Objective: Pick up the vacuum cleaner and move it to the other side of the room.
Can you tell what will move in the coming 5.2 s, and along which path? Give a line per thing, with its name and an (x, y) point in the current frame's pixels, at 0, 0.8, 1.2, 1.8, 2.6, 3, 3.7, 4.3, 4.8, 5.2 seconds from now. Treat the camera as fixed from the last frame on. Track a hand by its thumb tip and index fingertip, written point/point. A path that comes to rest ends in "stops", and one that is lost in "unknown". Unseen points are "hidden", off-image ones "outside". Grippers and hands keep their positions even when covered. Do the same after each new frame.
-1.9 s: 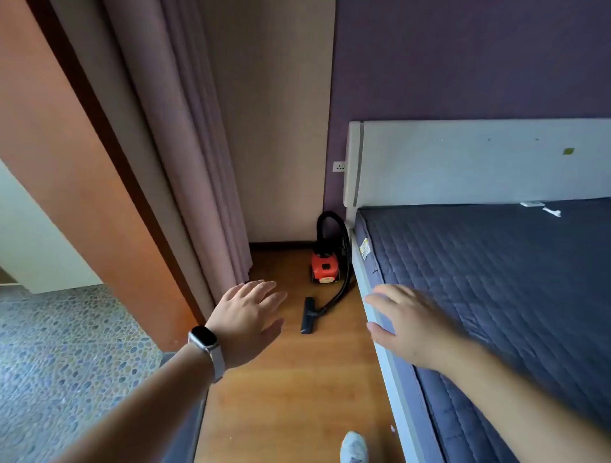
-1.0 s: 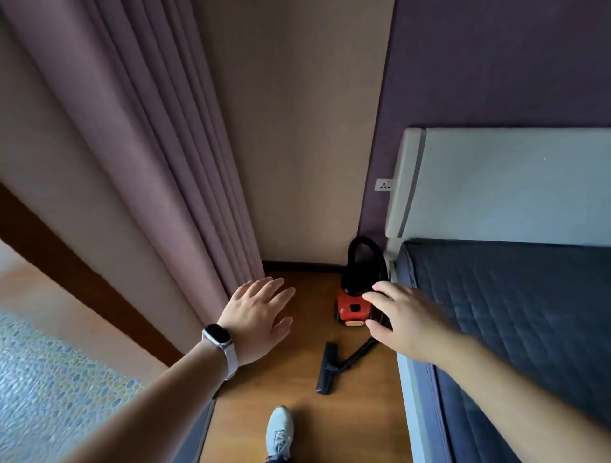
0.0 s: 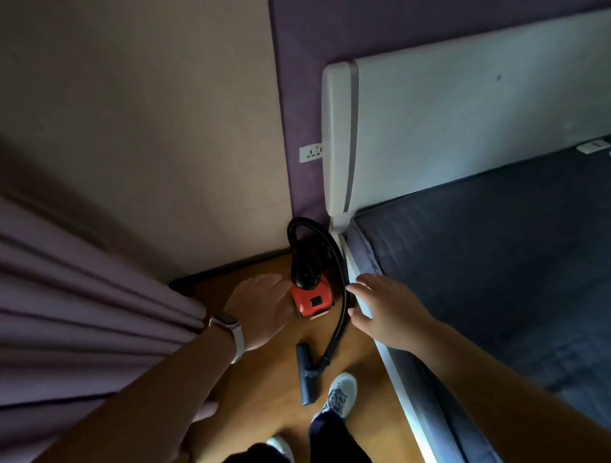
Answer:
left hand: (293, 305)/(287, 286) (307, 279)/(308, 268) (312, 296)/(316, 283) (319, 286)/(312, 277) (319, 285)/(313, 276) (322, 283)/(318, 273) (325, 274)/(325, 270) (308, 278)/(306, 277) (327, 271)/(324, 270) (325, 277)/(320, 276)
right hand: (352, 309)/(353, 294) (338, 298)/(343, 293) (331, 309)/(335, 300) (337, 286)/(346, 271) (330, 289)/(336, 284) (341, 287)/(345, 285) (342, 285)/(346, 284) (329, 288)/(334, 281) (334, 289)/(338, 283) (337, 289)/(339, 286)

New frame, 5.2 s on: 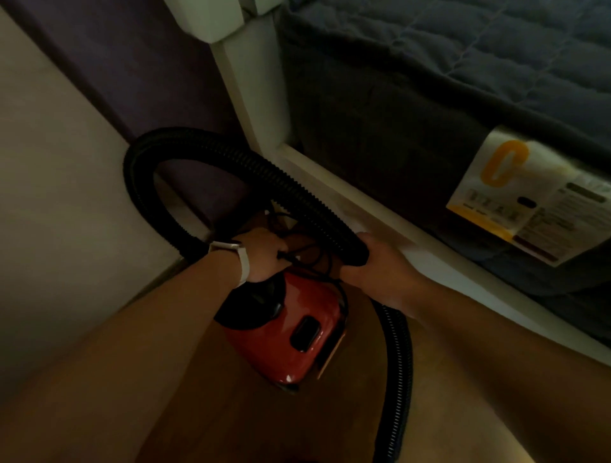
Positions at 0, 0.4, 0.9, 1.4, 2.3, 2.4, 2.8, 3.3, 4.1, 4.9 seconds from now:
red canister vacuum cleaner with black hose: (281, 320) (258, 355) (261, 348) (265, 340) (244, 349) (240, 353) (237, 360) (246, 363) (277, 362) outside
black power cord with plug: (302, 256) (277, 289) (298, 261) (303, 276) (276, 269) (260, 273) (226, 307) (237, 309) (269, 310) (190, 321)
left hand: (295, 260)/(283, 264) (263, 296)/(256, 288) (297, 272)/(295, 251) (296, 293)/(310, 242) (246, 273)/(243, 275) (225, 278)/(223, 282) (181, 344)/(182, 328) (228, 361)/(216, 308) (266, 354)/(250, 342) (137, 425)/(35, 445)
right hand: (339, 271)/(341, 259) (306, 283)/(301, 268) (315, 238)/(319, 229) (307, 236)/(311, 224) (300, 235)/(315, 227) (302, 241)/(320, 226) (318, 265)/(330, 256) (319, 292)/(317, 268) (312, 268)/(322, 265) (317, 215)/(347, 209)

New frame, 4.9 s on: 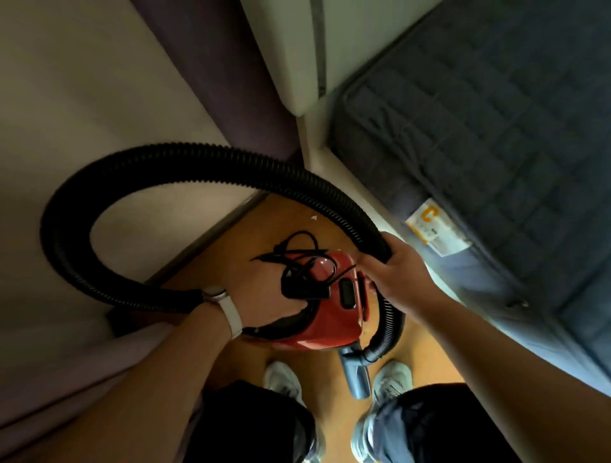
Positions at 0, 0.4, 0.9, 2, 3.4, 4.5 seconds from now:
red canister vacuum cleaner with black hose: (312, 305) outside hidden hidden hidden hidden
black power cord with plug: (303, 267) (396, 301) hidden hidden hidden hidden
left hand: (304, 293)/(287, 294) (460, 459)/(349, 405) unknown
right hand: (353, 254)/(361, 252) outside unknown

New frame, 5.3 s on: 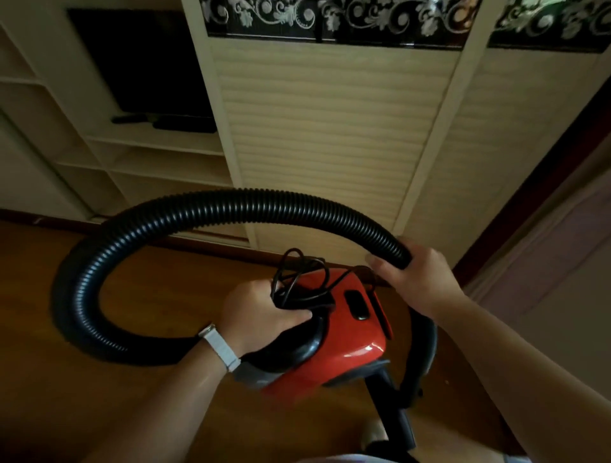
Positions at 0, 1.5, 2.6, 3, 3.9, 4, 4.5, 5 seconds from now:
red canister vacuum cleaner with black hose: (317, 340) (7, 195) outside outside outside outside outside outside
black power cord with plug: (299, 281) outside outside outside outside outside outside outside
left hand: (312, 311)/(292, 311) (0, 189)/outside outside outside outside outside outside outside
right hand: (369, 259)/(380, 257) (5, 134)/(21, 136) outside outside outside outside outside outside

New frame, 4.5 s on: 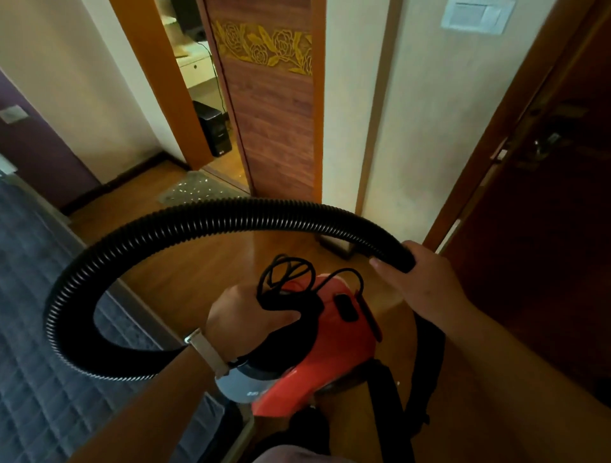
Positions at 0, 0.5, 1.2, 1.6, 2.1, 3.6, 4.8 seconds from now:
red canister vacuum cleaner with black hose: (301, 344) (263, 190) (216, 131) (175, 125) (92, 113) (26, 87) (67, 115)
black power cord with plug: (285, 282) (256, 162) (198, 117) (148, 107) (73, 94) (29, 88) (84, 122)
left hand: (299, 311)/(283, 303) (263, 176)/(252, 174) (210, 125)/(198, 131) (163, 115)/(153, 118) (85, 99)/(78, 107) (29, 88)/(26, 93) (75, 122)/(76, 123)
right hand: (372, 260)/(387, 267) (310, 135)/(322, 140) (236, 87)/(248, 92) (178, 84)/(186, 87) (105, 73)/(113, 74) (47, 55)/(54, 56) (96, 98)/(101, 99)

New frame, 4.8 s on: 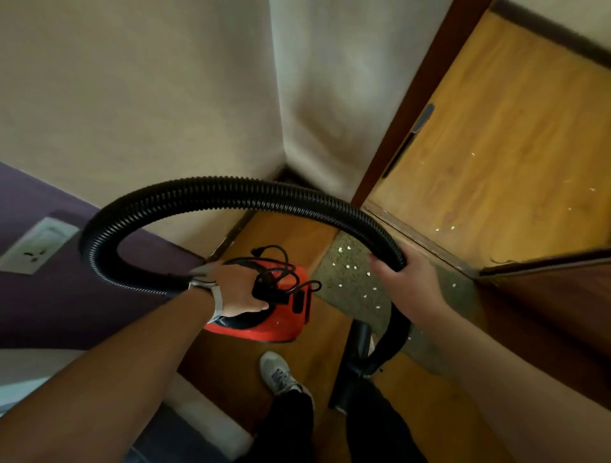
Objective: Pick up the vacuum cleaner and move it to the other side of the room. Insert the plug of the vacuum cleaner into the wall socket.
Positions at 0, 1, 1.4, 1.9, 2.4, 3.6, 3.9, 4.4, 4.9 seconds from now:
red canister vacuum cleaner with black hose: (264, 307) (286, 285) (289, 273) (286, 272) (288, 272) (288, 254) (288, 254) (292, 249) (302, 251)
black power cord with plug: (274, 275) (290, 269) (289, 260) (280, 254) (279, 249) (308, 242) (308, 245) (319, 244) (309, 244)
left hand: (270, 300)/(260, 289) (293, 281)/(274, 274) (290, 260)/(277, 264) (280, 257)/(251, 244) (271, 259)/(248, 255) (279, 237)/(283, 218) (277, 245)/(285, 223) (316, 250)/(320, 244) (323, 254)/(317, 249)
right hand: (367, 255)/(374, 251) (329, 244)/(335, 244) (321, 239)/(328, 240) (311, 236)/(317, 238) (309, 236)/(316, 237) (345, 225)/(350, 230) (343, 224)/(348, 229) (339, 223)/(345, 227) (345, 226)/(350, 230)

